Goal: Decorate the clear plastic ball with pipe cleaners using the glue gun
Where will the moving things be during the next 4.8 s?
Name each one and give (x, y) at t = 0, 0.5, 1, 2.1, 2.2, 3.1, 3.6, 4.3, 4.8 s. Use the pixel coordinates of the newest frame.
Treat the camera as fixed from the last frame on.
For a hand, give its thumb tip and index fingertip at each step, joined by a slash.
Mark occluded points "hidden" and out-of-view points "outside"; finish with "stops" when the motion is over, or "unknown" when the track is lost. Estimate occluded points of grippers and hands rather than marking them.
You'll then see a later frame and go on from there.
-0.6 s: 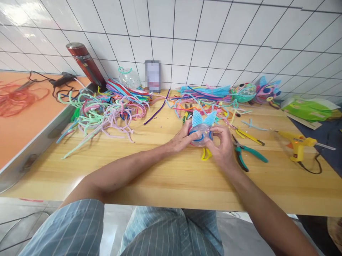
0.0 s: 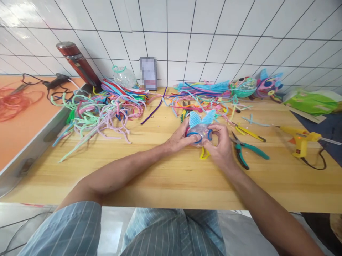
clear plastic ball with blue pipe cleaner ears and eyes: (199, 132) (199, 132) (197, 133) (197, 132) (199, 133) (200, 134) (218, 114) (199, 120) (199, 120)
left hand: (203, 137)/(200, 120) (202, 137)/(198, 122) (198, 135)/(195, 122) (198, 131)/(196, 123) (197, 128)/(198, 122) (203, 138)/(201, 121) (185, 128)/(188, 122) (190, 134)/(188, 118) (195, 131)/(191, 114)
right hand: (203, 139)/(208, 129) (203, 139)/(207, 129) (202, 139)/(206, 129) (202, 138)/(206, 128) (203, 138)/(206, 128) (203, 140)/(204, 125) (222, 116)/(222, 108) (199, 125)/(204, 116) (200, 125)/(204, 114)

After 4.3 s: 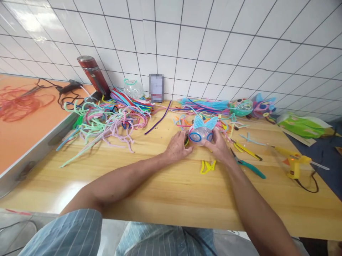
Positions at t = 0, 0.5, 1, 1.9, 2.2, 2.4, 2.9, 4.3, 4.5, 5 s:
right hand: (200, 140)/(205, 131) (201, 140)/(205, 130) (199, 140)/(204, 127) (199, 141)/(203, 126) (213, 130)/(209, 125) (222, 127)/(214, 126) (217, 130)/(212, 129) (220, 131)/(214, 131) (221, 134)/(216, 131) (224, 131)/(219, 127)

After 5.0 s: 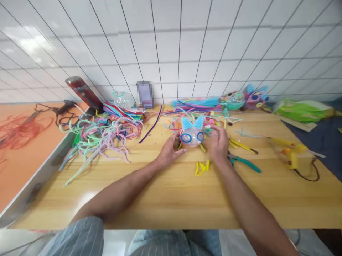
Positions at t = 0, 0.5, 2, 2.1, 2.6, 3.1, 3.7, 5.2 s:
left hand: (187, 151)/(182, 132) (189, 150)/(183, 131) (192, 148)/(184, 129) stops
right hand: (215, 130)/(211, 127) (215, 130)/(211, 127) (193, 147)/(201, 131) (193, 147)/(201, 131) (194, 147)/(202, 131) (195, 149)/(204, 131) (195, 147)/(203, 131) (208, 141)/(206, 141)

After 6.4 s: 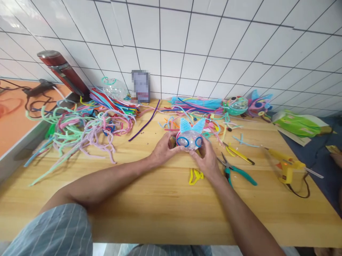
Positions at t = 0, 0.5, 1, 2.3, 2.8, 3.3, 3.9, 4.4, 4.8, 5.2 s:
left hand: (186, 147)/(180, 135) (186, 147)/(180, 131) (170, 129)/(174, 141) (175, 133)/(171, 147) (174, 133)/(169, 146) (174, 131)/(171, 146) (215, 227)/(206, 212) (184, 161)/(172, 165) (170, 152)/(170, 134) (186, 154)/(183, 126)
right hand: (190, 149)/(198, 134) (188, 152)/(200, 132) (200, 148)/(210, 138) unknown

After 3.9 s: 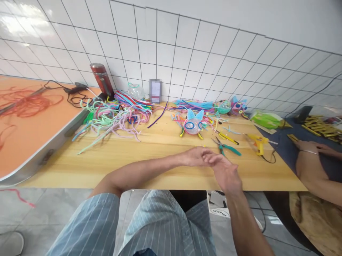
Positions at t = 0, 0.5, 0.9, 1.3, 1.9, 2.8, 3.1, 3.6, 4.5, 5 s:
left hand: (216, 169)/(210, 164) (193, 135)/(184, 140) (180, 135)/(179, 123) (191, 137)/(188, 118) (190, 139)/(187, 126) (189, 139)/(184, 124) (190, 138)/(185, 123) (192, 141)/(189, 120) (191, 141)/(187, 125) (191, 140)/(185, 128)
right hand: (236, 167)/(210, 165) (233, 138)/(229, 143) (228, 120)/(229, 123) (204, 134)/(207, 124) (196, 137)/(201, 122) (197, 135)/(204, 119) (197, 135)/(202, 120) (197, 136)/(202, 123) (197, 136)/(203, 121) (197, 136)/(204, 120)

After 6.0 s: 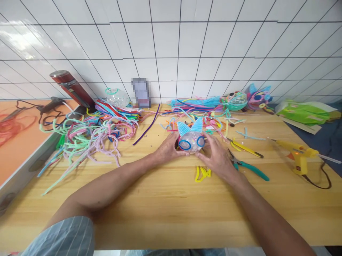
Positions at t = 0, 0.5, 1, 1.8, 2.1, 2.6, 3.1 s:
left hand: (190, 156)/(185, 139) (191, 154)/(186, 132) (191, 154)/(186, 135) (190, 154)/(186, 133) (191, 154)/(186, 132) (191, 156)/(186, 131) (184, 142)/(187, 132)

